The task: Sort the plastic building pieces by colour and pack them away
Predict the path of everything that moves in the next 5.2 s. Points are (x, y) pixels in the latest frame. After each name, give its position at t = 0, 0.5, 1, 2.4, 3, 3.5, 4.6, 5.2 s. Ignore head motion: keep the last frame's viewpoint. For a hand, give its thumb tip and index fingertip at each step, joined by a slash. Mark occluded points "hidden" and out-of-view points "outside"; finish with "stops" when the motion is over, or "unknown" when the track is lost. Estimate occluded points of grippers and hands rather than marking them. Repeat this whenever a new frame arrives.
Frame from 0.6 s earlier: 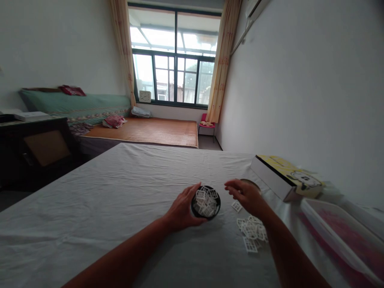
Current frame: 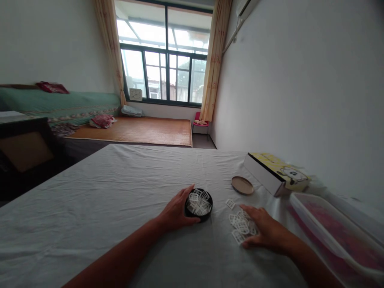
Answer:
bunch of white plastic building pieces: (242, 225) (223, 212) (220, 215) (222, 214) (227, 193) (228, 213) hidden hidden
round tin lid with yellow printed top: (242, 186) (242, 186) (242, 186) (242, 186) (242, 186) (242, 186) (240, 184) (213, 191)
left hand: (197, 223)/(195, 186) (197, 224)/(194, 186) (197, 224)/(195, 186) (197, 220)/(193, 184) (203, 227)/(199, 187) (202, 227)/(199, 188) (202, 221)/(206, 206) (199, 209)/(198, 189)
right hand: (246, 243)/(239, 206) (228, 233)/(216, 196) (218, 215)/(215, 209) (221, 216)/(215, 207) (216, 194)/(219, 193) (229, 225)/(223, 209) (231, 190)/(229, 186) (228, 187)/(224, 182)

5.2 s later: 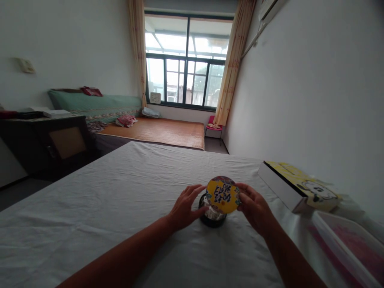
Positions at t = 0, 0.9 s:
round tin lid with yellow printed top: (223, 194) (211, 207)
left hand: (207, 211)/(208, 191) (207, 225)/(207, 192)
right hand: (239, 192)/(235, 187) (209, 219)/(211, 193)

